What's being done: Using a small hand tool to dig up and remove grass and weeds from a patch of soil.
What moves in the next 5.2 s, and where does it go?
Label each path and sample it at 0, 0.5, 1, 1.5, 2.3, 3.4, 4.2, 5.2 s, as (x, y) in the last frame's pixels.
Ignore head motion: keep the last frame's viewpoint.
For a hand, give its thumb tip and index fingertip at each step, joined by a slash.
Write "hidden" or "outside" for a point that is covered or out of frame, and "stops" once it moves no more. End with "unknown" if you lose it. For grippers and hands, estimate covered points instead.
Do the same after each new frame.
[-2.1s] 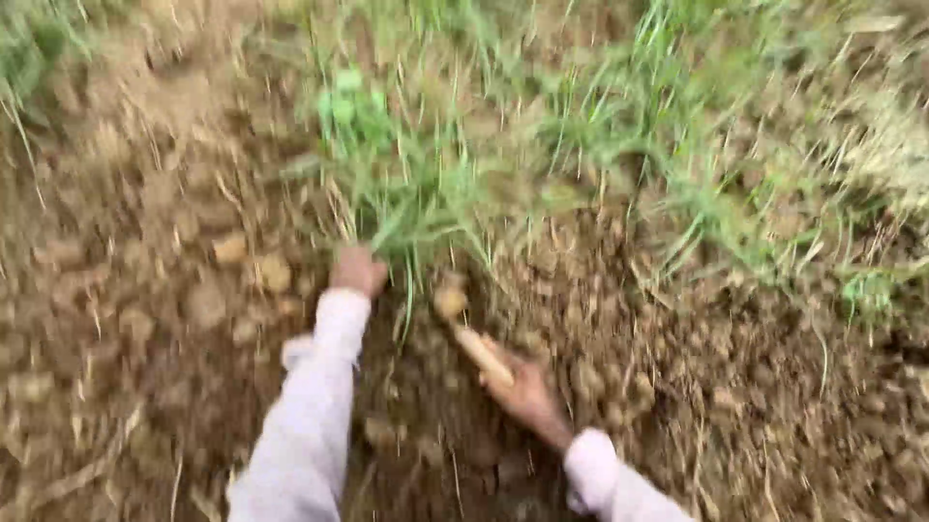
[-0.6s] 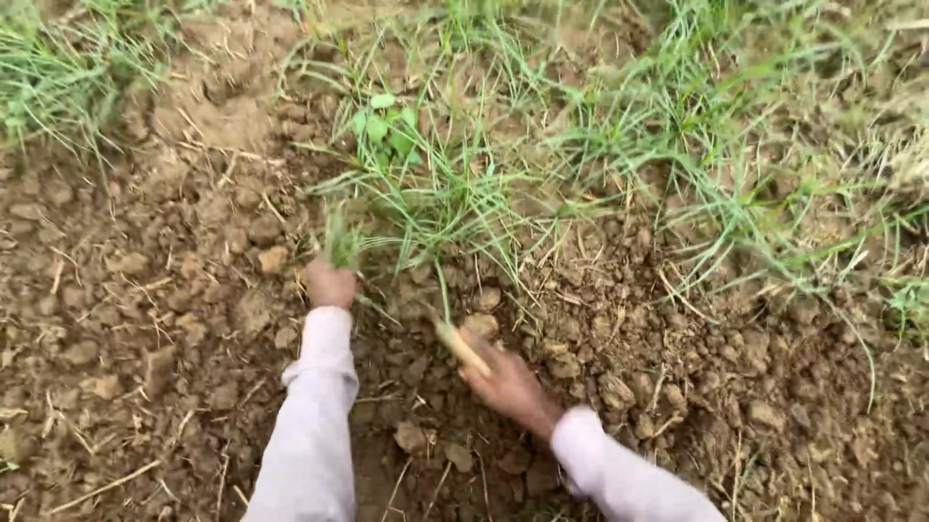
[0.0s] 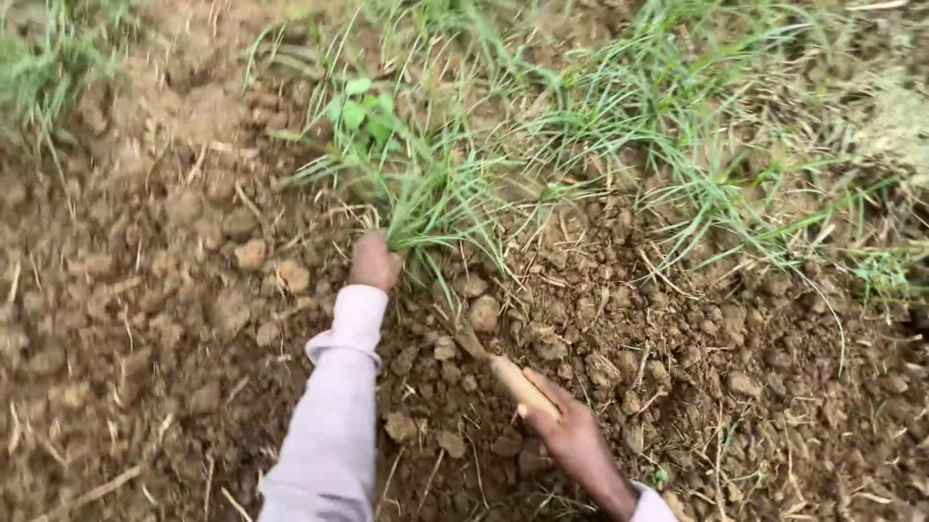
small hand hoe with wooden handle: (498, 365) (620, 429) (602, 456) (588, 478) (586, 364) (535, 338) (564, 358) (608, 336)
bunch of green grass: (409, 220) (418, 223) (394, 228) (400, 242) (492, 205) (402, 254) (411, 230) (569, 194)
left hand: (397, 249)/(386, 231) (420, 248)/(412, 238) (394, 248)/(390, 245) (389, 240)/(382, 233) (470, 230)/(466, 233) (441, 284)/(430, 269) (413, 281)/(405, 277) (542, 204)/(559, 184)
right hand: (527, 418)/(537, 384) (654, 496)/(661, 454) unknown

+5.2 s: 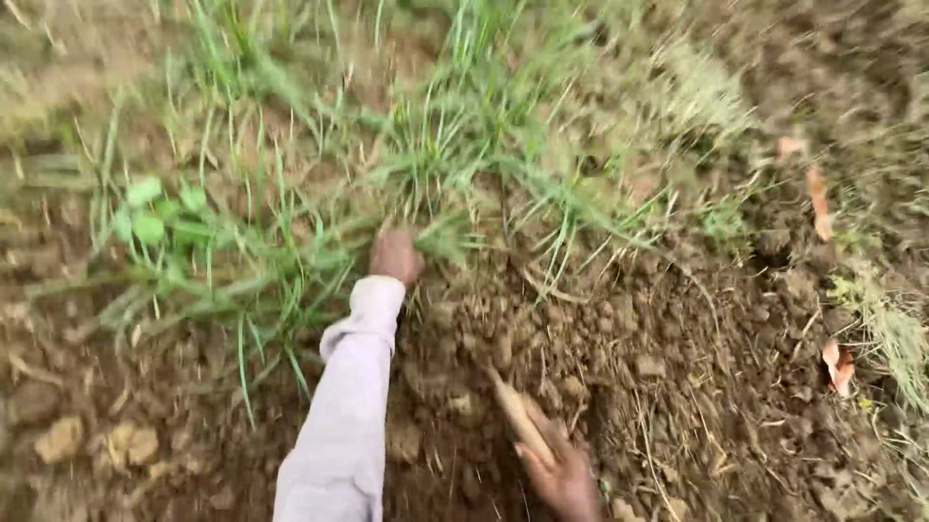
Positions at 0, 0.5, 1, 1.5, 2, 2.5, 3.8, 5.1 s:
small hand hoe with wooden handle: (504, 390) (465, 337) (496, 393) (461, 367) (409, 379) (390, 381) (399, 412) (398, 415)
bunch of green grass: (433, 239) (414, 239) (303, 304) (199, 363) (279, 313) (284, 287) (274, 288) (239, 286)
left hand: (407, 258)/(419, 232) (392, 255)/(392, 234) (318, 324)/(318, 311) (213, 377)/(203, 362) (289, 346)/(257, 340) (266, 335)/(265, 322) (287, 322)/(260, 313) (245, 358)/(242, 343)
right hand: (514, 424)/(521, 381) (490, 388)/(492, 355) (527, 440)/(526, 390) (497, 416)/(492, 371) (458, 418)/(450, 379) (432, 424)/(421, 378) (439, 466)/(438, 421) (430, 462)/(422, 413)

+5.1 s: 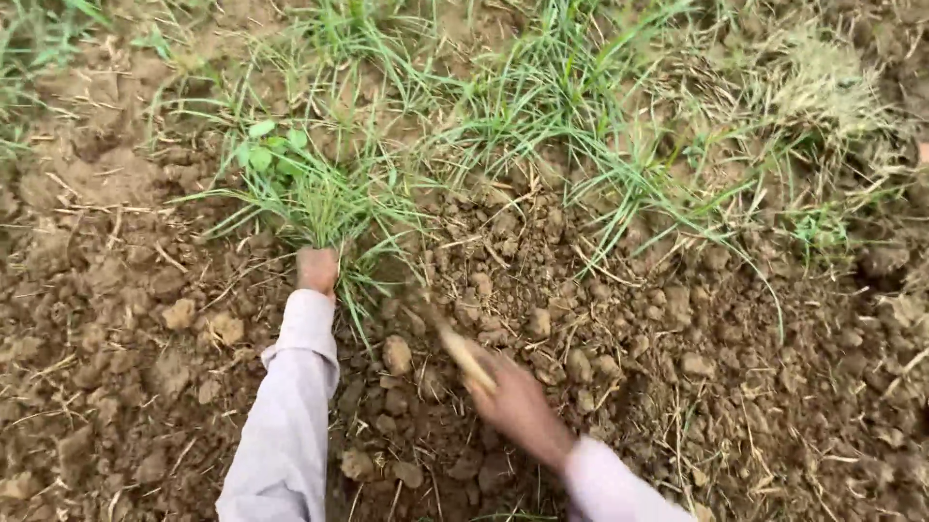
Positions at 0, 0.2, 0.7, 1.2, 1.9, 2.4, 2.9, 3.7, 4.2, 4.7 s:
small hand hoe with wooden handle: (449, 338) (422, 316) (453, 344) (450, 346) (394, 324) (437, 329) (370, 299) (482, 340) (482, 349) (499, 363)
bunch of green grass: (328, 225) (327, 221) (257, 257) (297, 233) (325, 242) (286, 237) (244, 245) (248, 225) (315, 264) (298, 253)
left hand: (327, 287)/(326, 274) (325, 267)/(326, 259) (247, 298)/(252, 292) (301, 258)/(297, 268) (329, 260)/(296, 240) (251, 244)/(263, 238) (234, 248)/(250, 240) (241, 259)/(233, 249) (310, 285)/(299, 256) (290, 277)/(299, 262)
right hand: (473, 383)/(470, 341) (445, 356)/(446, 320) (486, 396)/(487, 357) (476, 381)/(474, 341) (419, 355)/(415, 318) (459, 370)/(458, 326) (393, 330)/(388, 292) (516, 401)/(519, 354) (509, 407)/(508, 362) (522, 417)/(528, 375)

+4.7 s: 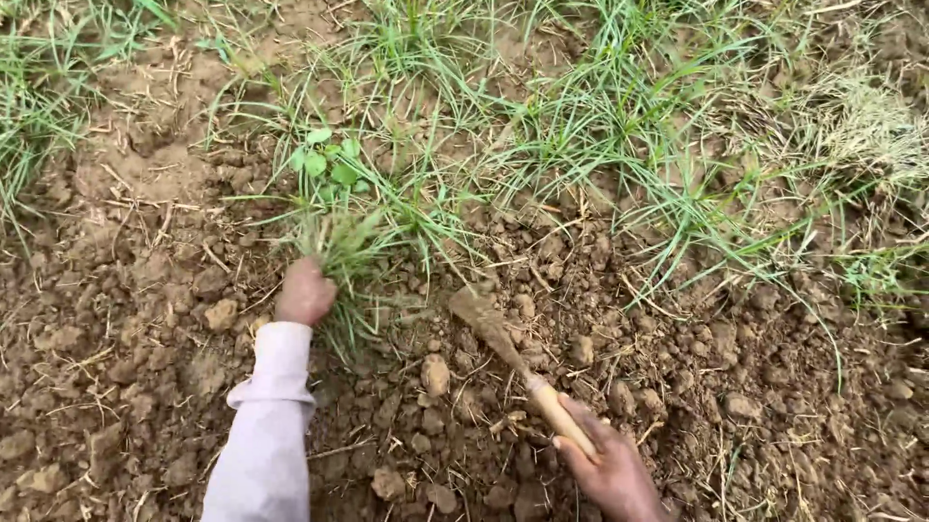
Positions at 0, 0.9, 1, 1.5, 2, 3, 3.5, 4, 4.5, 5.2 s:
small hand hoe with wooden handle: (536, 386) (458, 318) (428, 322) (432, 325) (406, 306) (403, 304) (398, 292) (445, 348) (539, 386) (590, 429)
bunch of green grass: (343, 261) (312, 254) (305, 258) (279, 244) (319, 227) (327, 210) (322, 201) (221, 273) (355, 259) (459, 274)
left hand: (335, 284)/(343, 269) (331, 270)/(325, 260) (321, 265)/(318, 251) (280, 274)/(279, 260) (301, 253)/(299, 240) (321, 225)/(309, 216) (313, 232)/(311, 219) (241, 268)/(241, 273) (349, 283)/(341, 251) (435, 292)/(426, 290)
right hand: (558, 443)/(564, 400) (492, 359)/(485, 326) (458, 356)/(454, 324) (463, 365)/(461, 329) (431, 341)/(434, 305) (430, 357)/(429, 317) (423, 331)/(423, 295) (476, 391)/(481, 348) (568, 443)/(576, 401) (624, 494)/(623, 445)

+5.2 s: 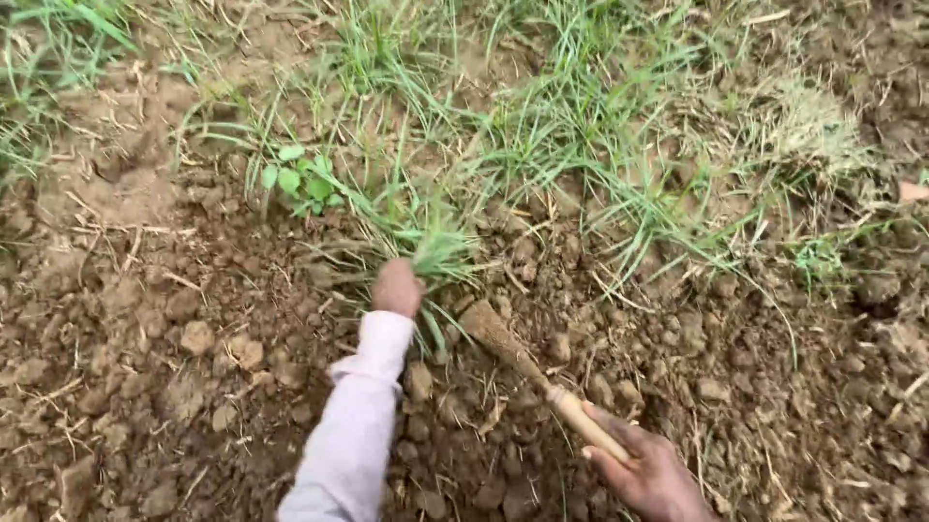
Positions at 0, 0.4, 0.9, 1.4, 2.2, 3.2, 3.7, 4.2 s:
small hand hoe with wooden handle: (559, 397) (506, 349) (497, 364) (455, 322) (511, 375) (512, 340) (476, 285) (506, 342)
bunch of green grass: (433, 261) (379, 227) (407, 221) (397, 214) (324, 239) (454, 194) (437, 190) (356, 195)
left hand: (409, 278)/(400, 277) (374, 247)/(360, 235) (384, 234)/(382, 226) (375, 236)/(373, 233) (306, 260)/(301, 250) (431, 221)/(421, 221) (416, 224)/(411, 223) (367, 228)/(347, 207)
right hand: (591, 456)/(590, 412) (538, 395)/(538, 357) (511, 401)/(518, 364) (476, 373)/(484, 344) (541, 426)/(548, 388) (523, 379)/(528, 342) (492, 345)/(501, 324) (528, 392)/(537, 353)

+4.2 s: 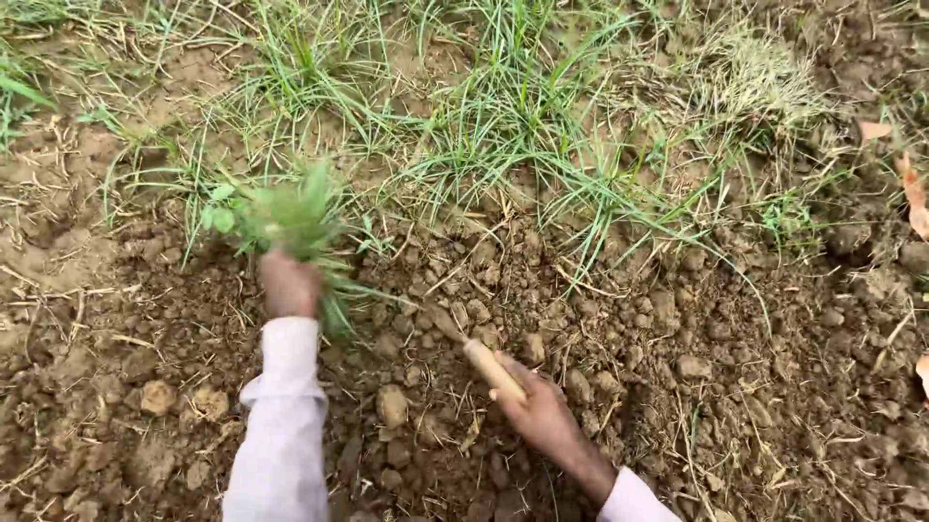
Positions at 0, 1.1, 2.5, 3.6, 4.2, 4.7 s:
small hand hoe with wooden handle: (475, 349) (492, 358) (476, 297) (475, 335) (303, 253) (323, 262)
bunch of green grass: (302, 229) (324, 284) (428, 200) (277, 268) (115, 293) (183, 421)
left hand: (319, 260)/(296, 241) (308, 273)/(307, 260) (412, 238)/(400, 236) (251, 294)/(251, 293) (59, 321)/(62, 317) (125, 464)/(156, 421)
right hand: (502, 396)/(507, 355) (515, 405)/(517, 362) (499, 341)/(496, 309) (506, 368)/(490, 340) (309, 274)/(328, 263) (314, 279)/(345, 243)

